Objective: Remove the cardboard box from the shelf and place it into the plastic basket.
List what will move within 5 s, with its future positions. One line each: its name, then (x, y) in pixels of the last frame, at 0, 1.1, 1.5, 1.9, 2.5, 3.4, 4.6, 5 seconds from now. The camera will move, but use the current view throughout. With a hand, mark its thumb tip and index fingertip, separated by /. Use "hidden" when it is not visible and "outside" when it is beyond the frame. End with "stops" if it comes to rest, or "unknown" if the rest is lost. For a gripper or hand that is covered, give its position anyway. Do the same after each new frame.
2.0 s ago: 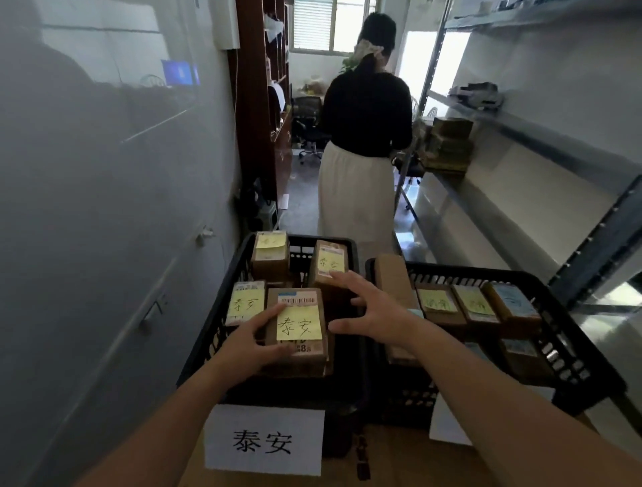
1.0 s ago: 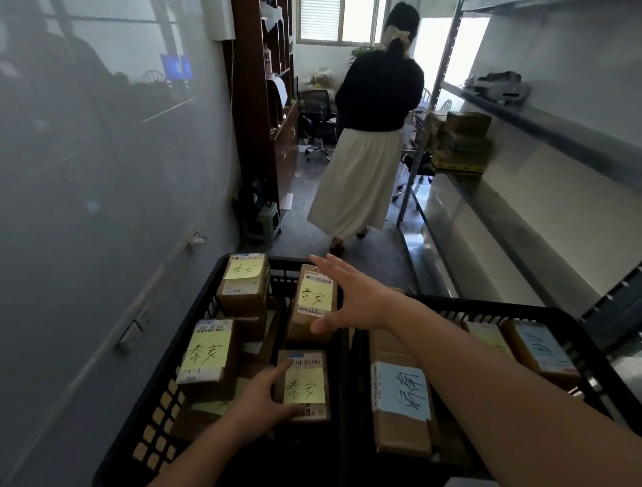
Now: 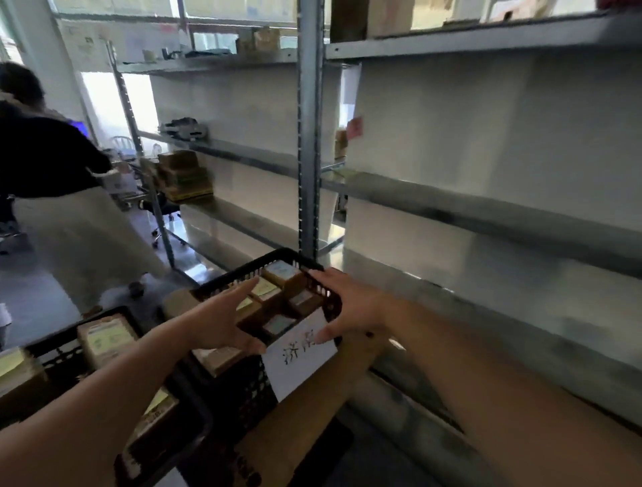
left hand: (268, 353)/(259, 276) outside outside outside outside outside outside outside
right hand: (314, 339)/(310, 267) outside outside outside outside outside outside outside

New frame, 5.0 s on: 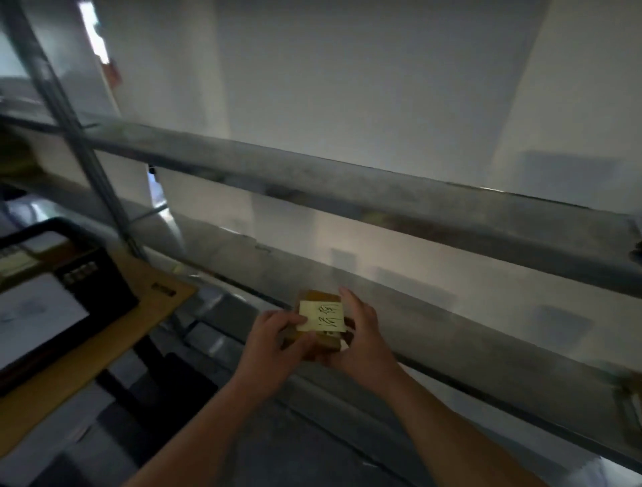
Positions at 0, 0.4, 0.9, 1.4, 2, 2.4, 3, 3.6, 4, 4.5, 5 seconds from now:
small cardboard box with yellow 济南 note: (321, 319) (137, 345) outside outside outside outside outside outside outside outside hidden
left hand: (313, 337)/(306, 322) (115, 367)/(106, 351) outside outside outside outside outside outside outside (16, 241)/(27, 200) (162, 255)/(185, 208)
right hand: (312, 356)/(339, 290) (130, 355)/(161, 298) (14, 387)/(12, 333) outside outside outside outside outside outside (66, 229)/(91, 189) (197, 252)/(237, 208)

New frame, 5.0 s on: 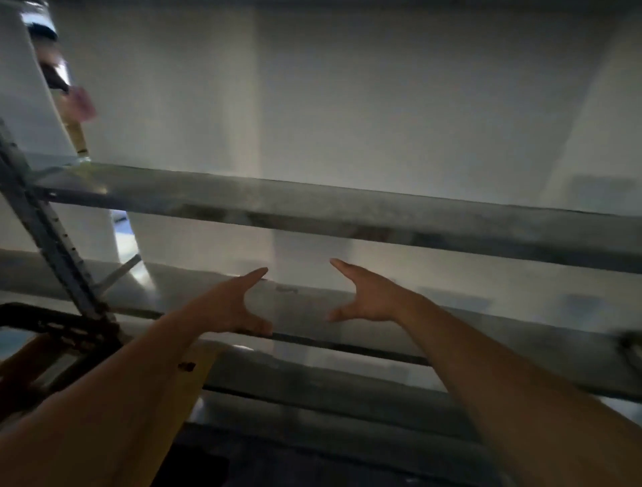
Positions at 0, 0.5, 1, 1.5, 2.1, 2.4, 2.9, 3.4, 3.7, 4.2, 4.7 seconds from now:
small taped cardboard box with yellow 泰安 note: (631, 349) (631, 349) (631, 349) (631, 349) (631, 359) (626, 367) (606, 365) (559, 365) (488, 356) (366, 395) outside
left hand: (275, 333)/(270, 268) (505, 363)/(476, 294) outside/(631, 328) outside outside outside outside/(622, 328) (599, 350)/(594, 353) (532, 379)/(532, 384) (431, 438)/(387, 382) outside
right hand: (323, 320)/(331, 258) (558, 362)/(553, 298) outside outside outside outside outside (609, 351)/(614, 352) (546, 379)/(533, 338) (426, 444)/(391, 369) outside/(202, 408)

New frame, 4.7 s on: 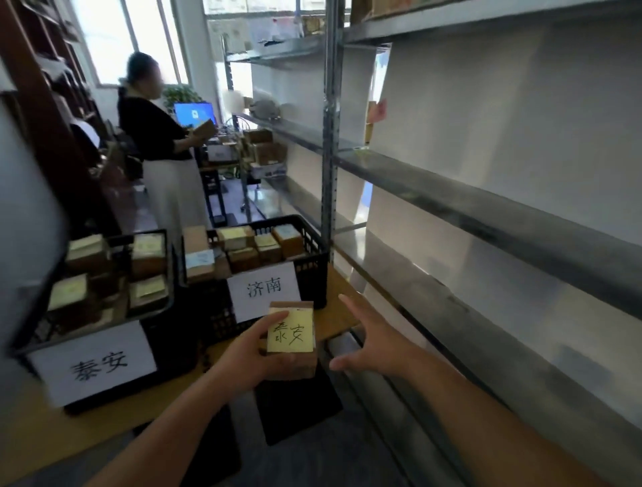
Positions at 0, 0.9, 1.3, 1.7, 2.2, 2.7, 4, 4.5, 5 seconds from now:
small taped cardboard box with yellow 泰安 note: (291, 336) (115, 305) (57, 300) (72, 319) (79, 329) (75, 327) (70, 330) stops
left hand: (296, 358)/(289, 312) (122, 312)/(107, 285) (59, 308)/(53, 282) (68, 327)/(69, 303) (67, 335)/(70, 314) (74, 335)/(69, 314) (84, 300)/(84, 275) (71, 275)/(61, 251) (41, 230)/(68, 239)
right hand: (326, 366)/(340, 291) (169, 311)/(160, 262) (102, 297)/(99, 253) (87, 299)/(86, 260) (87, 301)/(83, 265) (97, 299)/(90, 269) (143, 309)/(137, 286) (97, 273)/(111, 257) (107, 230)/(116, 244)

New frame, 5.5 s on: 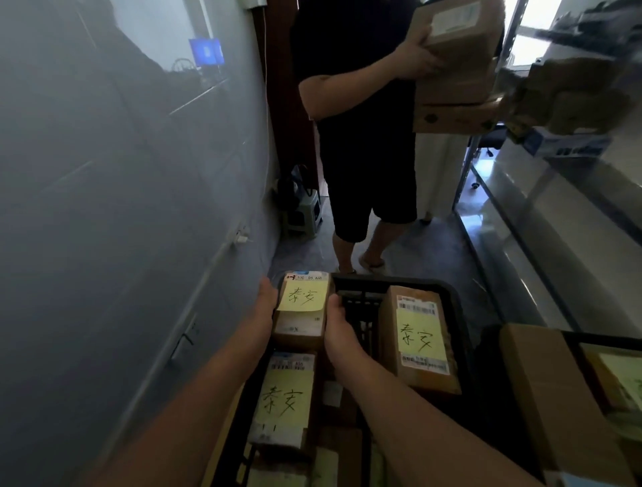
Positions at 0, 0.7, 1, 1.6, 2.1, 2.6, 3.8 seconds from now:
left hand: (264, 270)/(298, 294) (376, 312)/(407, 328) (381, 323)/(405, 337) outside outside outside outside
right hand: (333, 294)/(336, 306) (475, 356)/(440, 349) (489, 409)/(449, 382) outside outside outside outside

